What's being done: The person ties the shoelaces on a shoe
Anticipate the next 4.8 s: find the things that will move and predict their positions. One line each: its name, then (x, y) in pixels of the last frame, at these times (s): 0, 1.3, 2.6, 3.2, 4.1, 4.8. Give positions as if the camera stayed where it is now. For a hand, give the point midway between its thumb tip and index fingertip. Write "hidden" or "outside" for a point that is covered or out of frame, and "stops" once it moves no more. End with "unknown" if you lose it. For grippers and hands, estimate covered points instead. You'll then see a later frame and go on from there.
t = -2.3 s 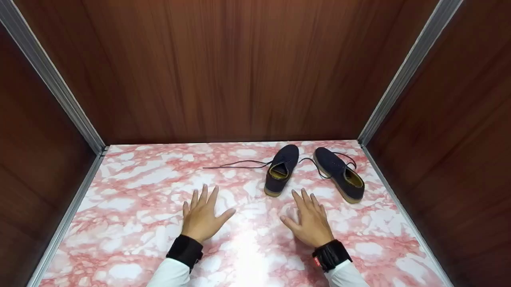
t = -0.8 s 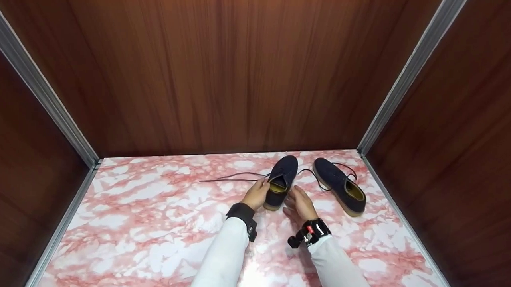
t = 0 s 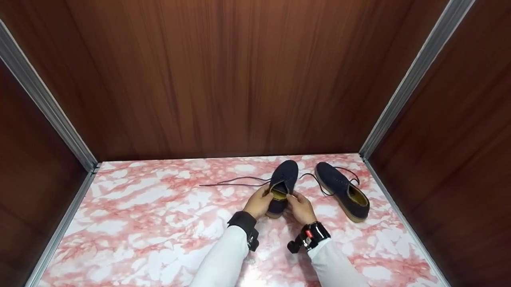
navy suede shoe with laces: (282, 187) (255, 206) (242, 227) (244, 233) (243, 237) (244, 238)
left hand: (276, 185) (253, 215) (241, 238) (242, 245) (237, 242) (235, 231)
right hand: (292, 190) (270, 209) (259, 228) (260, 235) (259, 234) (245, 225)

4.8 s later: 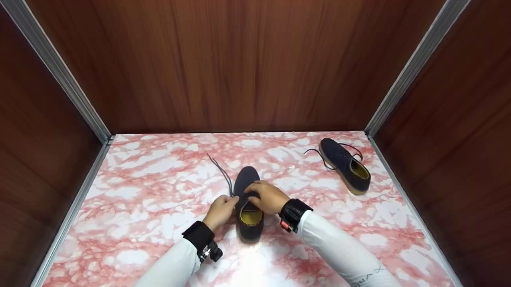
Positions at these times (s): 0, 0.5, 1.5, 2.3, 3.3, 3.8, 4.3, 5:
left hand: (241, 198) (243, 199) (242, 196) (240, 199) (234, 158) (266, 157) (257, 181) (265, 187)
right hand: (250, 193) (255, 192) (261, 183) (279, 168) (295, 158) (295, 158) (295, 159) (284, 153)

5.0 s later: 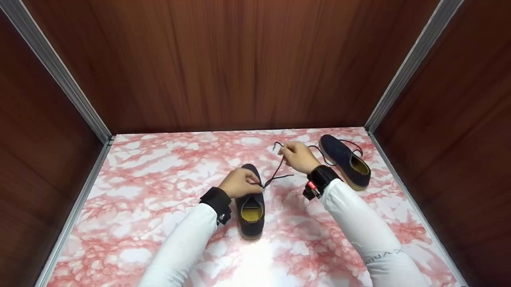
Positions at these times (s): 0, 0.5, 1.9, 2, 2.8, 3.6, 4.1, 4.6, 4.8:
left hand: (265, 184) (265, 186) (259, 173) (259, 172) (254, 178) (251, 184) (255, 180) stops
right hand: (284, 150) (264, 145) (280, 187) (283, 185) (292, 178) (294, 176) (286, 173) (279, 167) (275, 163)

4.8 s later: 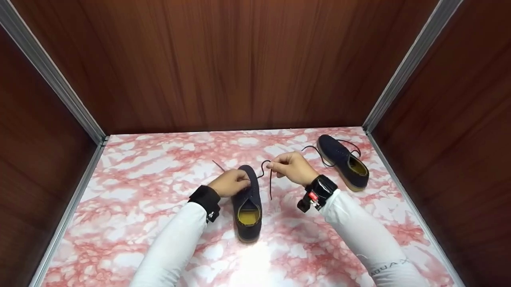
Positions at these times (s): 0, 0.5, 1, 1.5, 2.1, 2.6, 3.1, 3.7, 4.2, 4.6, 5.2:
right hand: (272, 165) (259, 161) (253, 166) (252, 168) (252, 179) (261, 180) (268, 185) (262, 189) (276, 186) (288, 184) (291, 181)

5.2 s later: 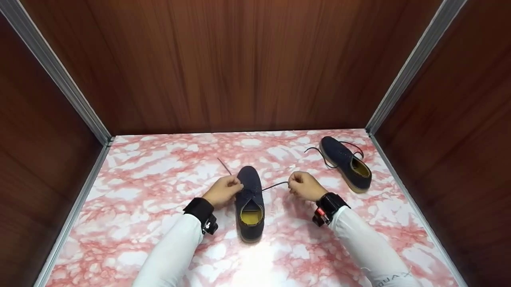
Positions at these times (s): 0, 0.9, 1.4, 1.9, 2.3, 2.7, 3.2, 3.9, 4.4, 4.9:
left hand: (246, 185) (238, 177) (235, 172) (237, 174) (239, 172) (238, 168) (237, 166) (236, 169) (236, 172) (231, 177)
right hand: (293, 182) (304, 169) (299, 160) (279, 168) (275, 171) (281, 170) (273, 168) (287, 163) (293, 160) (297, 166)

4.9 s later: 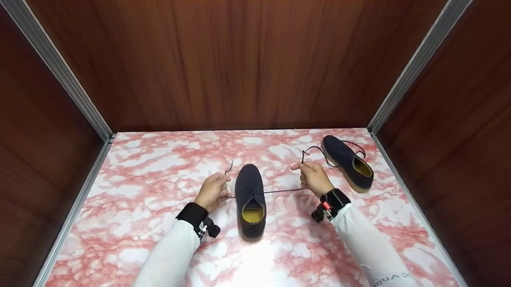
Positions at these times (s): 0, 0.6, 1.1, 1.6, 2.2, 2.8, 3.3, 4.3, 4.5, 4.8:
left hand: (233, 175) (233, 182) (234, 182) (235, 183) (236, 189) stops
right hand: (299, 164) (297, 170) (293, 173) (292, 171) (293, 169) (287, 162) (276, 156) (261, 164) (260, 176) (254, 191)

